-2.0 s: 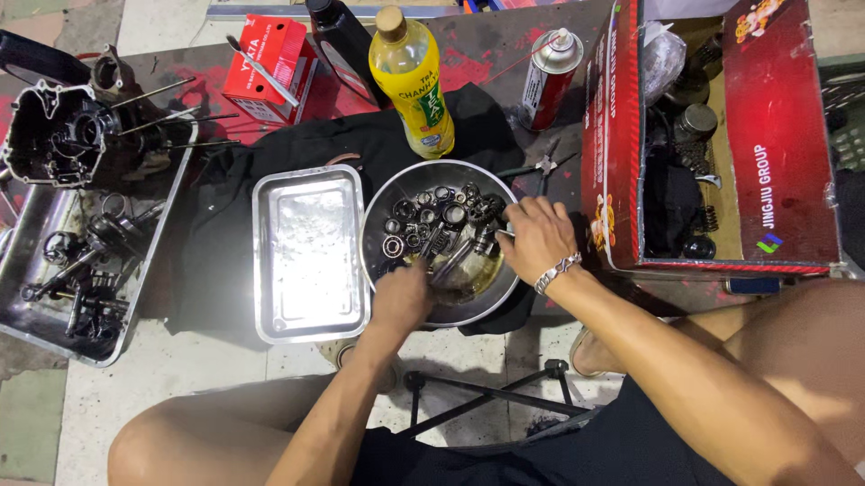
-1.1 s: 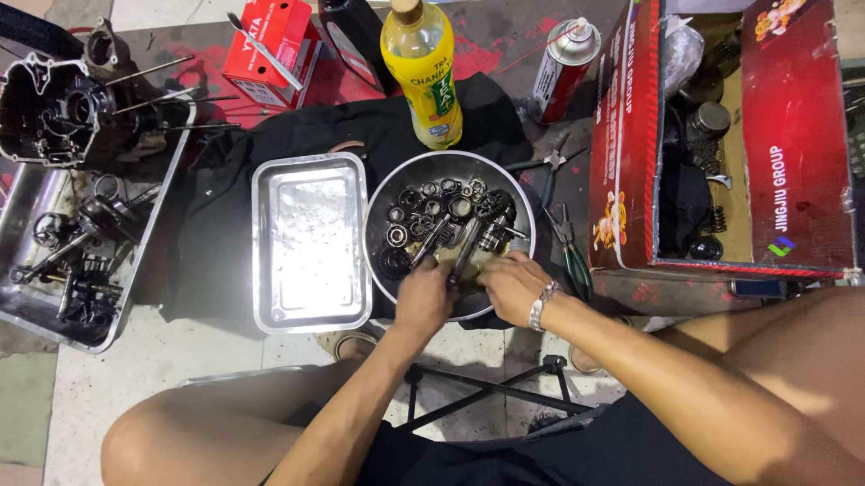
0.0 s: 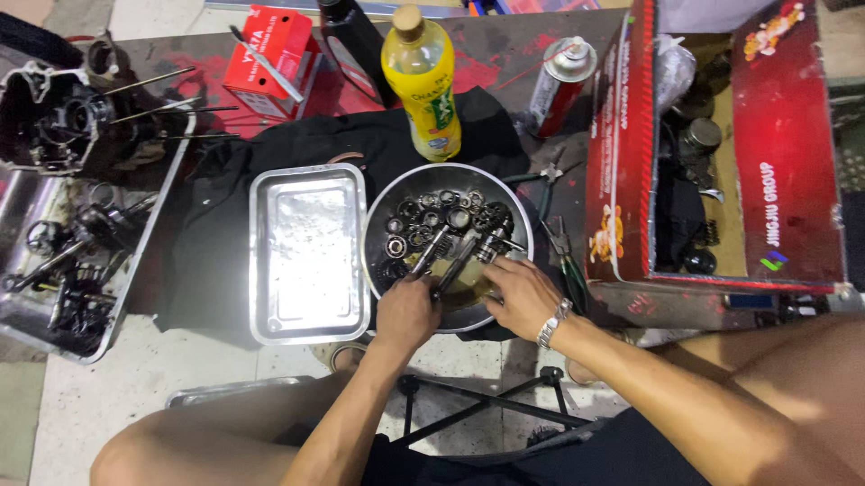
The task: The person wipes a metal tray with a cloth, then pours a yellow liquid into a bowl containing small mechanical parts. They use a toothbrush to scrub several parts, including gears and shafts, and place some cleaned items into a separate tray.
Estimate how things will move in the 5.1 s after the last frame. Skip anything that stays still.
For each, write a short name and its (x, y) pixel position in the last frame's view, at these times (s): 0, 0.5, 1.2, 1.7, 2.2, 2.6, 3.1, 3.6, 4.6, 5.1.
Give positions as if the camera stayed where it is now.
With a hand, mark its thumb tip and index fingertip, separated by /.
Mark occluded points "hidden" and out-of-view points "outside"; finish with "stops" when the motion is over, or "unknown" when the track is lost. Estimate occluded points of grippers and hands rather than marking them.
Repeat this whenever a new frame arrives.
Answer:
white toothbrush: (266, 65) (266, 65) (284, 103) (485, 288) (471, 327) (438, 311) (449, 290) (432, 304) (472, 279) (460, 307)
dark splined steel shaft: (456, 266) (456, 266) (456, 266) (456, 266) (437, 281) (421, 282) (425, 277) (426, 274) (425, 281) (410, 303)
left hand: (435, 302)/(436, 283) (432, 310)/(439, 281) (301, 138)/(323, 155) (447, 317)/(433, 305) (426, 314)/(416, 294) (409, 309)/(401, 302) (407, 301)/(402, 294) (404, 298)/(409, 291) (402, 293)/(401, 293) (389, 320)/(385, 301)
right hand: (488, 300)/(482, 270) (479, 319)/(464, 282) (494, 268)/(492, 256) (502, 307)/(513, 309) (492, 332)/(510, 344) (469, 330)/(482, 332) (473, 314)/(483, 322) (465, 341)/(472, 339) (492, 302)/(505, 310) (478, 325)/(491, 338)

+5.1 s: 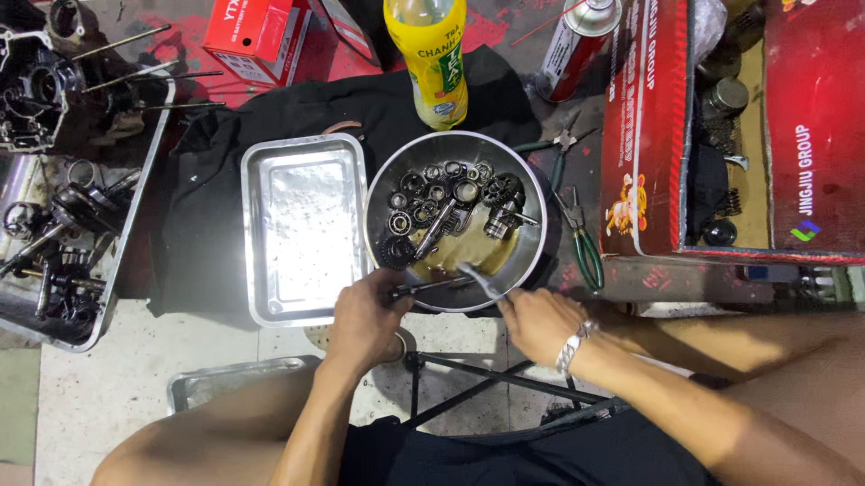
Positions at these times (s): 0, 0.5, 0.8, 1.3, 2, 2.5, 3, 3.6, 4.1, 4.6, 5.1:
white toothbrush: (488, 288) (467, 299) (485, 294) (467, 303) (509, 274) (484, 276) (449, 289) (452, 290) (462, 281) (502, 287) (466, 302)
dark splined steel shaft: (432, 283) (454, 278) (455, 278) (460, 279) (430, 272) (430, 267) (445, 262) (450, 261) (451, 264) (442, 279) (454, 284)
left hand: (409, 301)/(403, 281) (430, 295)/(418, 290) (429, 292)/(418, 294) (420, 279)/(419, 296) (404, 285)/(393, 274) (406, 285)/(396, 272) (416, 285)/(405, 272) (421, 285)/(410, 270) (421, 277)/(410, 263) (412, 288)/(403, 271) (427, 306)/(416, 290)
right hand: (502, 303)/(515, 315) (494, 334)/(502, 344) (507, 324)/(518, 335) (493, 338)/(504, 344) (519, 305)/(531, 321) (499, 304)/(511, 305) (477, 321)/(486, 327) (477, 323)/(486, 325) (484, 312)/(493, 315) (516, 309)/(533, 322) (488, 332)/(501, 342)

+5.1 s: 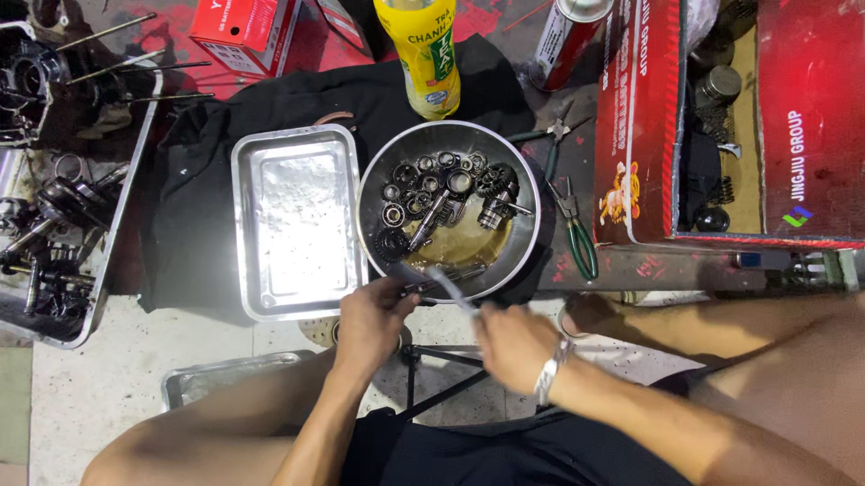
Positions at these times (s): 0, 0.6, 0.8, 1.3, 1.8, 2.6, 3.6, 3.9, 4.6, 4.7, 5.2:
white toothbrush: (457, 296) (436, 297) (475, 286) (493, 271) (492, 270) (487, 274) (483, 276) (485, 271) (500, 258) (498, 256) (470, 291)
dark splined steel shaft: (445, 278) (448, 271) (439, 271) (414, 229) (395, 236) (384, 246) (319, 239) stops
steel shaft with gear end: (430, 220) (430, 220) (430, 220) (430, 220) (430, 220) (430, 220) (430, 220) (430, 220) (402, 248) (414, 264) (453, 276)
left hand: (418, 300)/(408, 284) (417, 294)/(403, 279) (410, 282)/(400, 271) (373, 254)/(363, 231) (365, 254)/(351, 226) (377, 257)/(368, 226) (304, 263)/(294, 267) (403, 250)/(395, 244) (391, 252)/(375, 260) (402, 269)/(386, 273) (439, 280)/(435, 288)
right hand: (479, 325)/(492, 335) (469, 337)/(478, 343) (494, 316)/(504, 322) (508, 294)/(524, 303) (510, 292)/(524, 301) (506, 299)/(523, 306) (502, 297)/(516, 300) (504, 294)/(518, 299) (516, 278)/(532, 292) (515, 278)/(532, 291) (492, 319)/(508, 329)

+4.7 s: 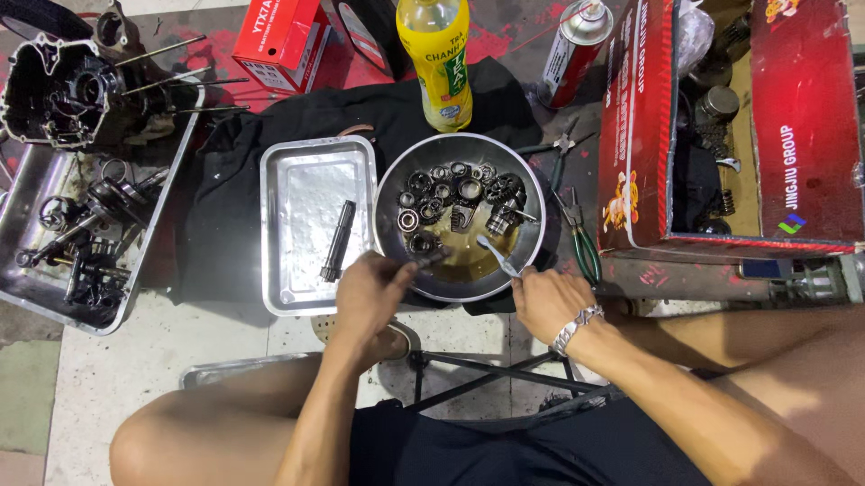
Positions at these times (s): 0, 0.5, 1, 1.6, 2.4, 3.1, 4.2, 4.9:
white toothbrush: (501, 259) (474, 291) (501, 279) (508, 256) (491, 235) (490, 258) stops
steel shaft with gear end: (423, 262) (459, 275) (456, 277) (431, 267) stops
green-handled side cutters: (558, 147) (558, 147) (558, 147) (558, 147) (558, 147) (558, 147) (549, 130) hidden
left hand: (412, 268)/(397, 272) (446, 280)/(442, 289) (442, 273)/(438, 291) (409, 268)/(397, 272) (411, 271)/(402, 271) (412, 273)/(407, 269) (412, 277)/(408, 274) (412, 284)/(407, 281)
right hand: (518, 280)/(533, 294) (495, 318)/(510, 329) (508, 299)/(520, 309) (532, 264)/(529, 257) (505, 271)/(521, 271) (553, 181)/(578, 165) (544, 154)/(568, 143) (457, 150)/(471, 156)

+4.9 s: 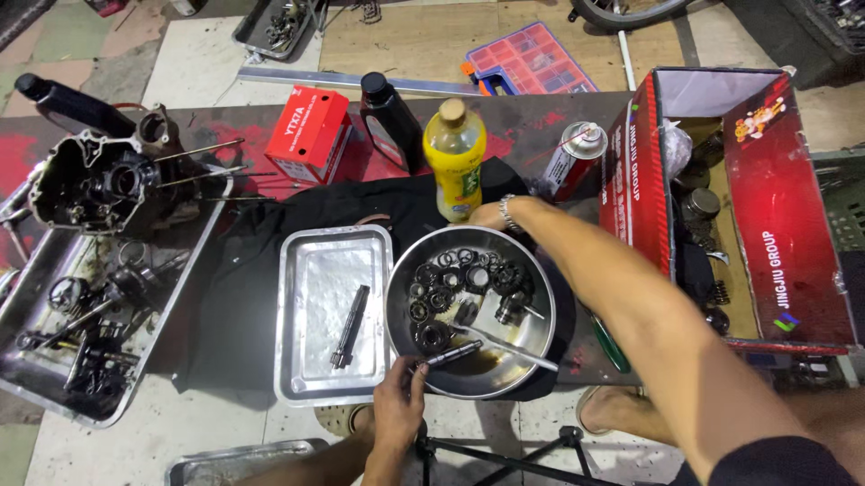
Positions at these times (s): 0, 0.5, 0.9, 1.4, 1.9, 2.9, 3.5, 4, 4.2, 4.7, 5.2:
white toothbrush: (508, 347) (508, 347) (505, 364) (517, 365) (500, 369) (493, 383) (507, 380) (505, 371) (482, 387) (491, 386) (497, 389)
steel shaft with gear end: (449, 355) (448, 353) (450, 352) (440, 342) (449, 363) (467, 355) (462, 357) (443, 358) (462, 361) stops
left hand: (425, 367)/(419, 364) (426, 362)/(422, 361) (428, 357)/(422, 351) (417, 343)/(409, 336) (432, 361)/(426, 362) (436, 346)/(445, 372) (435, 349)/(444, 376) (423, 364)/(418, 351) (438, 368)/(432, 363) (440, 353)/(435, 380) (432, 346)/(438, 382)
right hand: (463, 233)/(474, 237) (471, 213)/(481, 234) (515, 382)/(523, 356) (568, 374)/(545, 347) (531, 392)/(517, 367) (509, 424)/(496, 383) (523, 416)/(512, 380) (524, 397)/(518, 375) (499, 418)/(494, 402) (508, 418)/(508, 403) (509, 424)/(508, 409)

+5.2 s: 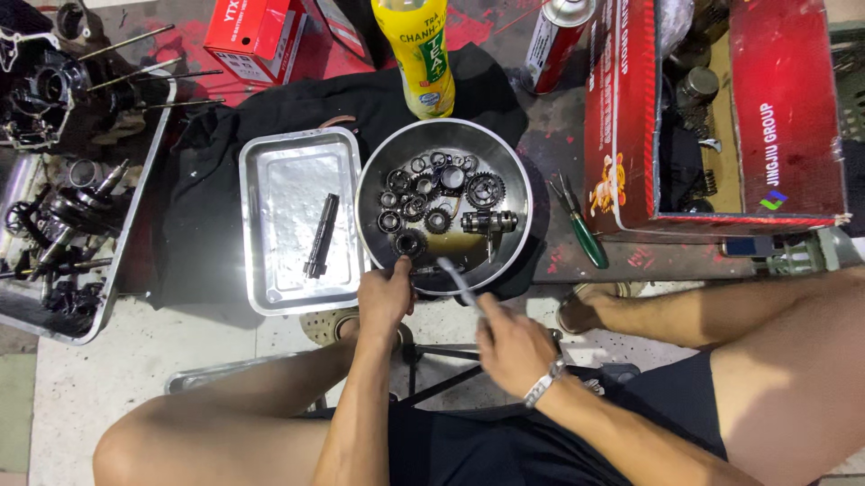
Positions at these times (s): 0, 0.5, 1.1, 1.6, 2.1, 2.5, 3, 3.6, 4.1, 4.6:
white toothbrush: (462, 288) (443, 296) (443, 292) (474, 282) (507, 228) (512, 221) (514, 219) (460, 268) (466, 263) (448, 245)
steel shaft with gear end: (430, 270) (441, 268) (443, 267) (442, 274) (445, 278) (433, 264) (434, 262) (409, 277) (412, 264) (420, 247)
left hand: (404, 256)/(412, 291) (406, 259)/(416, 293) (407, 259)/(418, 290) (419, 259)/(423, 292) (410, 252)/(411, 285) (400, 236)/(415, 264) (408, 240)/(419, 259) (425, 280)/(404, 267) (419, 268)/(409, 259) (424, 257)/(415, 243)
right hand: (483, 325)/(483, 312) (469, 333)/(468, 321) (471, 334)/(469, 317) (489, 310)/(490, 296) (476, 262)/(486, 266) (476, 277)/(501, 277) (474, 283)/(503, 278) (485, 284)/(494, 288) (497, 295)/(496, 282) (469, 288)/(468, 263)

